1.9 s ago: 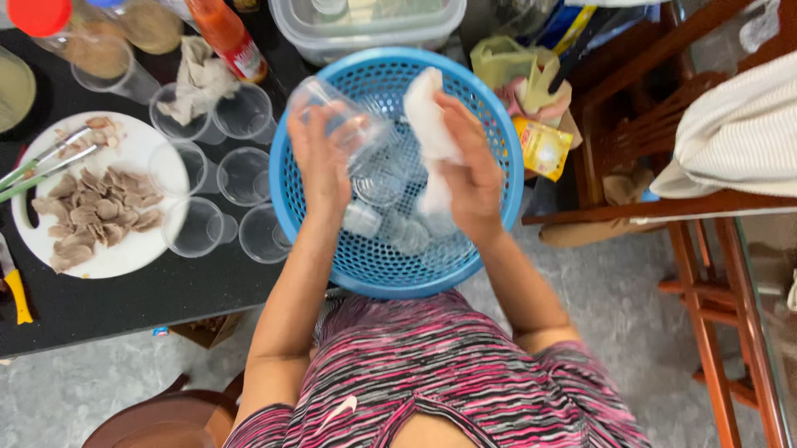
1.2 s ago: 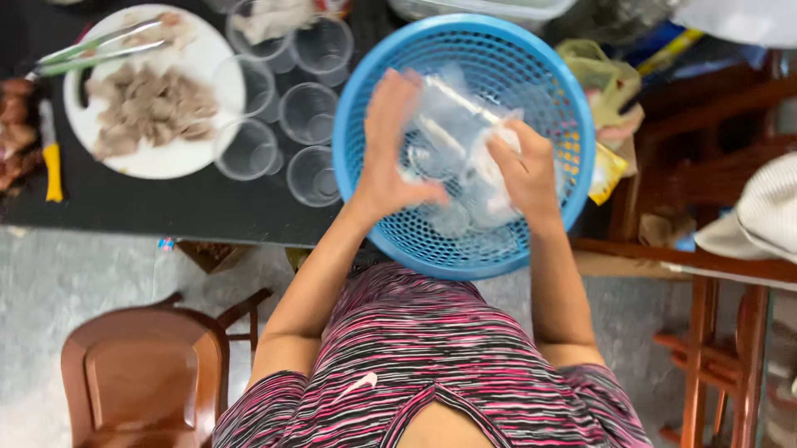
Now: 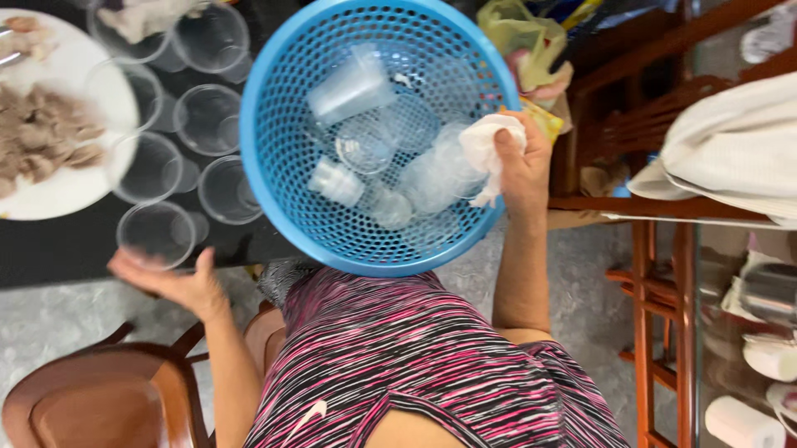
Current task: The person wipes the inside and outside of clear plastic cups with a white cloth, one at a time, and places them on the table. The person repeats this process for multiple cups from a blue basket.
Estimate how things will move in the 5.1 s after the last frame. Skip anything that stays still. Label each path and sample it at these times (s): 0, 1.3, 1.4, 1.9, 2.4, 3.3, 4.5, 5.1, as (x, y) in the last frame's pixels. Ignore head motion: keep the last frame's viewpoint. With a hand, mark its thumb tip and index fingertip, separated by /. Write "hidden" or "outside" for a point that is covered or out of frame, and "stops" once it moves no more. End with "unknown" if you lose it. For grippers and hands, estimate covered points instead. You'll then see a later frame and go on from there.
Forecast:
white wiping cloth: (488, 149) (480, 135) (467, 120) (457, 127) (378, 137) (379, 116) (528, 116) (565, 119)
blue plastic basket: (380, 137) (380, 137) (380, 137) (380, 137) (380, 137) (380, 137) (381, 133) (416, 115)
clear plastic cup: hidden (398, 89) (407, 94) (382, 131) (381, 142) (403, 141) (242, 134) (301, 93)
left hand: (204, 245)/(119, 258) (382, 107)/(385, 112) (393, 118)/(397, 121) (379, 127)/(343, 94) (344, 119)/(356, 112) (383, 127)/(366, 83) (208, 150)/(207, 102) (275, 107)/(267, 55)
right hand: (503, 131)/(497, 121) (480, 145)/(496, 106) (455, 152)/(488, 91) (443, 142)/(465, 113) (383, 189)/(367, 158) (383, 158)/(376, 124) (498, 139)/(536, 97) (538, 128)/(574, 105)

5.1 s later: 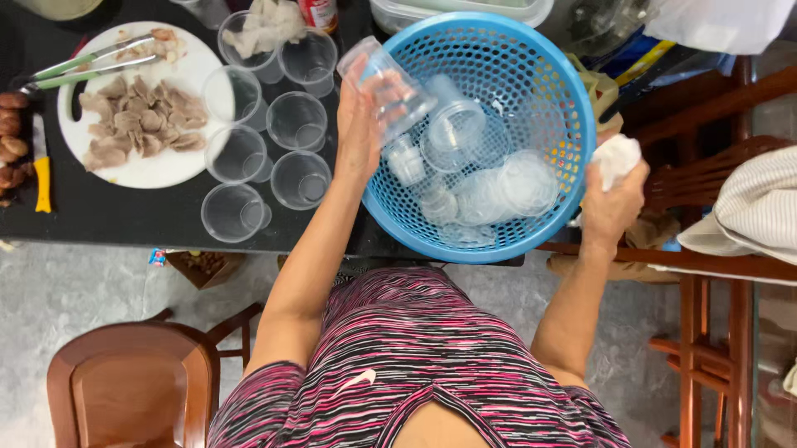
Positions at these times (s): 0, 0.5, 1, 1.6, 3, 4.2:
white wiping cloth: (615, 159) (470, 137) (462, 161) (487, 153) (519, 152) (544, 149)
clear plastic cup: (386, 90) (455, 163) (397, 152) (285, 247) (298, 236) (298, 236)
left hand: (367, 93)/(365, 53) (423, 156)/(435, 116) (371, 151)/(393, 123) (267, 257)/(307, 254) (246, 268)/(288, 249) (449, 139)/(450, 131)
right hand: (589, 164)/(626, 148) (466, 156)/(469, 131) (463, 172)/(455, 158) (491, 160)/(484, 148) (521, 159)/(516, 146) (542, 166)/(560, 133)

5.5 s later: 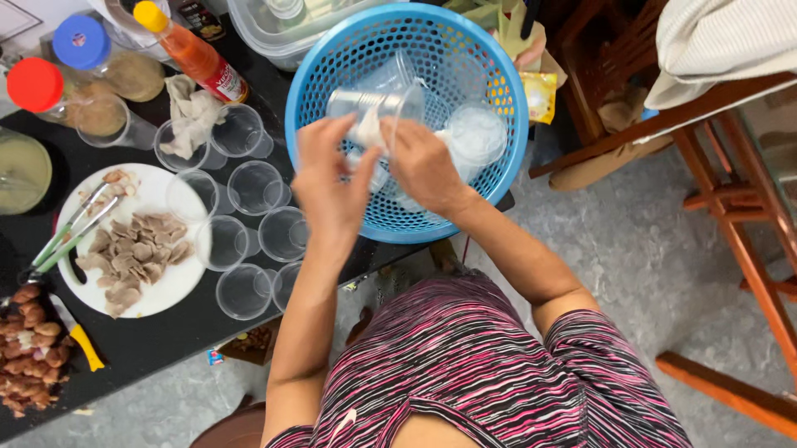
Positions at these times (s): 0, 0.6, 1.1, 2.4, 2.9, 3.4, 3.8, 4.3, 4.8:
white wiping cloth: (371, 127) (344, 122) (328, 174) (316, 189) (333, 180) (321, 154) (306, 153) (306, 135) (371, 137)
clear plastic cup: (377, 109) (365, 134) (349, 158) (302, 178) (291, 186) (289, 187) (308, 170) (279, 176) (118, 300)
left hand: (371, 157)/(352, 139) (331, 143)/(346, 123) (343, 174)/(310, 141) (314, 195)/(304, 154) (317, 196)/(278, 168) (295, 201)/(279, 165) (297, 189)/(264, 162) (312, 191)/(271, 161) (146, 332)/(119, 338)
right hand: (391, 158)/(382, 129) (371, 167)/(345, 135) (351, 175)/(328, 150) (340, 214)/(312, 191) (355, 222)/(322, 169) (349, 184)/(315, 147) (313, 155)/(291, 139) (320, 151)/(293, 141) (379, 149)/(357, 131)

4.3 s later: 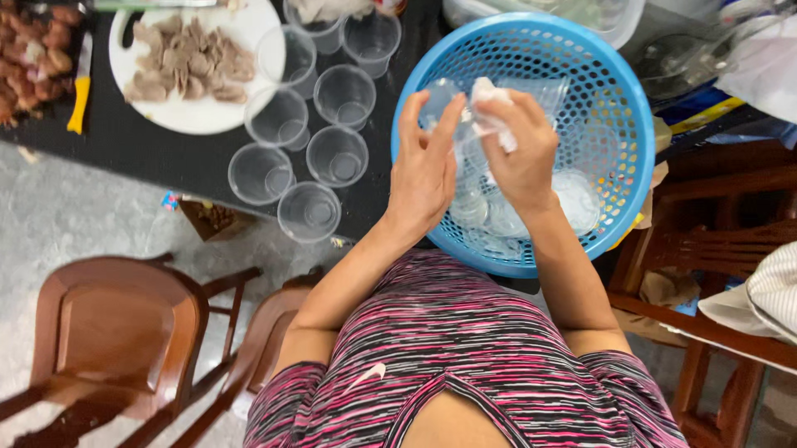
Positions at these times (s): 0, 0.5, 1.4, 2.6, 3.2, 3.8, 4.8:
white wiping cloth: (491, 109) (518, 157) (587, 160) (484, 163) (440, 122) (447, 109) (466, 145)
clear plastic cup: (446, 118) (224, 82) (217, 151) stops
clear plastic cup: (536, 100) (536, 100) (534, 107) (479, 135) (437, 138) (435, 118) (430, 131)
left hand: (446, 153)/(455, 103) (200, 128)/(176, 111) (220, 134)/(190, 105) (440, 119)/(442, 94) (401, 118)/(420, 100) (402, 119)/(410, 96) (438, 136)/(410, 81)
right hand: (484, 131)/(480, 104) (516, 171)/(511, 143) (562, 133)/(575, 122) (474, 192)/(477, 171) (424, 157)/(410, 126) (422, 133)/(413, 97) (462, 124)/(461, 108)

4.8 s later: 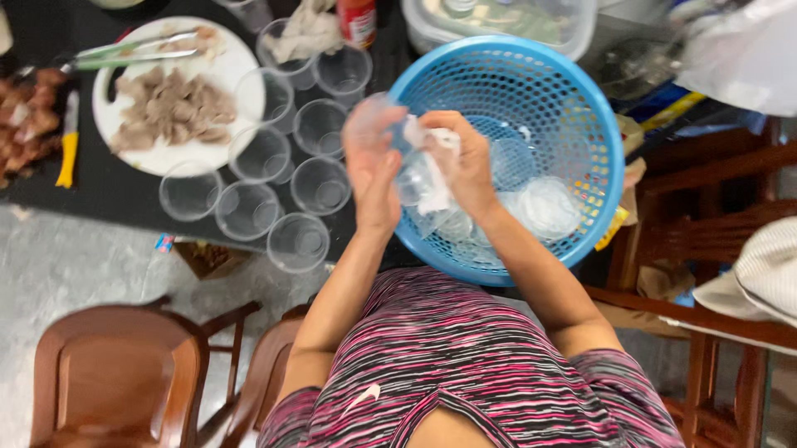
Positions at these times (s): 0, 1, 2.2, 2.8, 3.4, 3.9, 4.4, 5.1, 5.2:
white wiping cloth: (433, 159) (419, 200) (450, 213) (453, 214) (459, 215) (475, 217) (478, 219) (487, 224) (486, 222)
clear plastic cup: (248, 210) (248, 210) (236, 221) (188, 233) (134, 192) (260, 101) (210, 34) (241, 24) (291, 23)
clear plastic cup: (299, 241) hidden (234, 219) (180, 235) (127, 193) (259, 99) (205, 31) (239, 22) (288, 19)
clear plastic cup: (193, 190) (193, 190) (193, 190) (193, 190) (140, 189) (261, 102) (216, 38) (243, 27) (295, 27)
clear plastic cup: (398, 149) (309, 190) (230, 218) (171, 239) (120, 194) (256, 97) (200, 27) (236, 18) (286, 13)
clear plastic cup: (265, 97) (265, 97) (265, 97) (265, 97) (265, 97) (265, 105) (223, 40) (248, 27) (299, 29)
clear plastic cup: (286, 49) (286, 49) (286, 49) (286, 49) (286, 49) (286, 49) (286, 49) (252, 31) (304, 33)
left hand: (402, 154)/(371, 105) (291, 201)/(287, 187) (214, 236)/(200, 226) (161, 257)/(146, 248) (125, 206)/(97, 199) (233, 98)/(221, 83) (181, 62)/(166, 33) (222, 39)/(212, 18) (257, 26)/(251, 7)
right hand: (427, 141)/(424, 126) (408, 204)/(403, 182) (435, 215)/(433, 196) (438, 217)/(435, 199) (446, 216)/(444, 197) (461, 218)/(459, 200) (464, 220)/(463, 201) (474, 223)/(474, 204) (474, 223)/(473, 206)

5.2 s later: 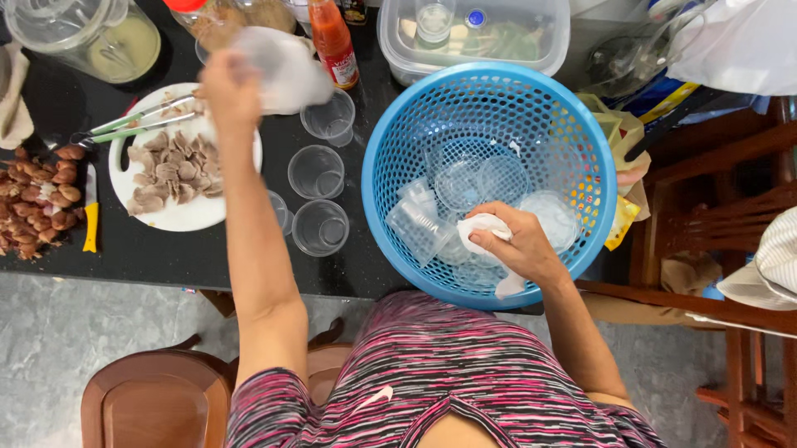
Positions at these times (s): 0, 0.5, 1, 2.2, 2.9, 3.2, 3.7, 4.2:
white wiping cloth: (486, 234) (486, 234) (491, 236) (492, 234) (481, 231) (485, 235) (491, 232) (458, 233)
clear plastic cup: (279, 70) (319, 101) (274, 136) hidden (288, 97) stops
clear plastic cup: (275, 67) (317, 100) (270, 135) hidden (286, 95) stops
clear plastic cup: (283, 72) (320, 103) (278, 138) hidden (290, 99) stops
clear plastic cup: (271, 65) (316, 99) (266, 133) hidden (284, 93) stops
clear plastic cup: (286, 75) (321, 105) (280, 140) hidden (292, 102) stops
clear plastic cup: (291, 77) (323, 107) (286, 142) hidden (294, 105) stops
clear plastic cup: (329, 116) (325, 111) (289, 144) hidden (297, 108) stops
clear plastic cup: (316, 172) (316, 172) (316, 172) hidden (300, 111) stops
clear plastic cup: (274, 214) (274, 214) (274, 214) (274, 214) (260, 216) (309, 227) (248, 76) (284, 83)
clear plastic cup: (320, 228) (320, 228) (320, 228) (320, 228) (320, 228) (314, 228) (253, 81) (287, 86)
left hand: (249, 76)/(241, 60) (296, 101)/(291, 82) (251, 130)/(252, 114) unknown
right hand: (474, 237)/(472, 219) (473, 236)/(472, 219) (480, 236)/(478, 218) (480, 233)/(481, 215) (470, 230)/(470, 215) (475, 234)/(472, 218) (481, 230)/(480, 214) (446, 240)/(454, 212)

